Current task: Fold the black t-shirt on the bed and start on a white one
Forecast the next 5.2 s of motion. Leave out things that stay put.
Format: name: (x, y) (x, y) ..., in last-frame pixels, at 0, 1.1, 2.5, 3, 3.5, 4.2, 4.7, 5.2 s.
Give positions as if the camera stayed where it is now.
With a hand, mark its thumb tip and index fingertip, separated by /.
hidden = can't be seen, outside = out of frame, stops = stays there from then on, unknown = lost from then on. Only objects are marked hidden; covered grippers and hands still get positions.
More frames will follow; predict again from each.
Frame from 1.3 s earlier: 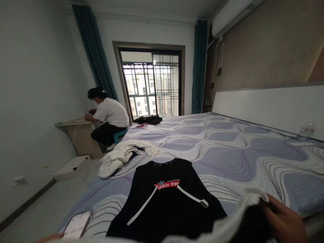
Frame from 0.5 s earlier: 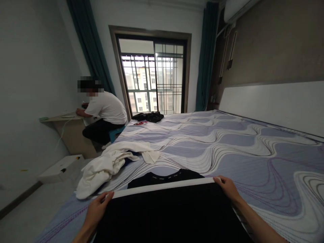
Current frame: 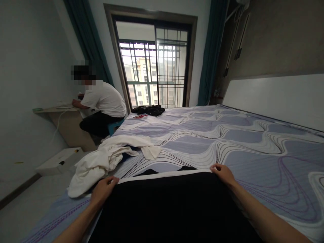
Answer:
black t-shirt with white hem: (168, 208) (169, 204) hidden outside outside (170, 235) (168, 233) (169, 227)
right hand: (211, 167)/(211, 170) (215, 171)/(218, 175) unknown

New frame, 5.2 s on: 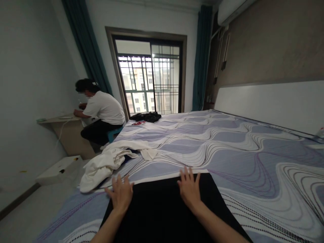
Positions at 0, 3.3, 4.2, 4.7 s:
black t-shirt with white hem: (165, 208) (167, 241) (163, 222) (164, 219)
right hand: (180, 181)/(180, 171) (256, 218)/(250, 212) (212, 181)/(211, 184) (210, 179)/(210, 183)

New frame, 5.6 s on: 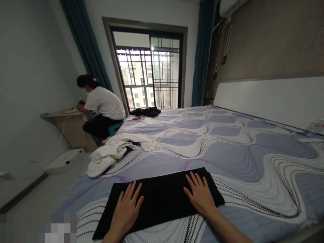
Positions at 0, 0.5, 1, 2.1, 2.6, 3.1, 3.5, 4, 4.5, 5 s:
left hand: (142, 197)/(141, 184) (113, 211)/(105, 214) (110, 210)/(104, 214) (122, 195)/(122, 198) (120, 191)/(122, 191) (118, 188)/(119, 185) (155, 190)/(156, 179) (133, 192)/(131, 181) (129, 191)/(123, 183) (159, 202)/(159, 186)
right hand: (185, 187)/(186, 174) (213, 189)/(216, 192) (214, 187)/(215, 181) (203, 179)/(202, 182) (200, 173)/(200, 176) (201, 169)/(201, 169) (171, 187)/(172, 173) (194, 179)/(196, 170) (196, 178)/(197, 170) (174, 196)/(174, 181)

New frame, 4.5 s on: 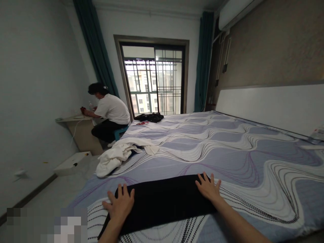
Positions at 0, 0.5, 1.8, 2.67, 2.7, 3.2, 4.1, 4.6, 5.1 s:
black t-shirt with white hem: (165, 201) (166, 205) (161, 204) (157, 205) (158, 204) (174, 195) (192, 196) (168, 211) (168, 211)
left hand: (134, 191)/(128, 184) (161, 202)/(160, 188) (122, 206)/(120, 193) (103, 202)/(109, 197) (103, 202)/(109, 197) unknown
right hand: (196, 182)/(197, 174) (175, 197)/(175, 184) (150, 194)/(154, 182) (115, 237)/(119, 210) (114, 234)/(119, 210) (154, 183)/(154, 178) (211, 194)/(206, 191) (187, 206)/(188, 209) (188, 206)/(192, 210)

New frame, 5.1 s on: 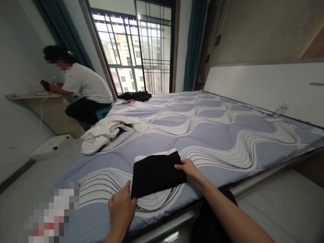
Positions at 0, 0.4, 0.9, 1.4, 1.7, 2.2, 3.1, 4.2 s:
left hand: (130, 196)/(128, 182) (132, 196)/(130, 182) (155, 171)/(157, 160) (156, 165)/(156, 156) (165, 160)/(165, 158) (165, 165)/(166, 165) (160, 166)/(161, 165) (138, 166)/(136, 159)
right hand: (175, 168)/(178, 170) (179, 170)/(182, 174) (163, 169)/(162, 156) (175, 155)/(171, 151) (169, 156)/(169, 155) (170, 153)/(170, 156) (165, 173)/(154, 163) (151, 173)/(147, 161)

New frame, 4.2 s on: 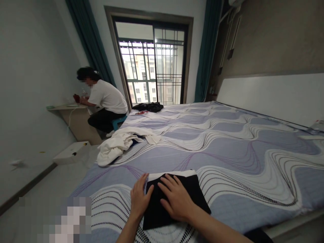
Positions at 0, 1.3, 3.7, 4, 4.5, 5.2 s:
black t-shirt with white hem: (174, 199) (175, 197) (235, 168) stops
left hand: (151, 184)/(149, 175) (150, 224)/(152, 205) (237, 178)/(237, 182) (234, 169)/(236, 178) (234, 169)/(232, 175) (235, 182)/(231, 167)
right hand: (167, 196)/(162, 181) (195, 219)/(184, 205) (237, 151)/(238, 149) (249, 166)/(254, 175) (257, 162)/(255, 153) (242, 171)/(239, 163)

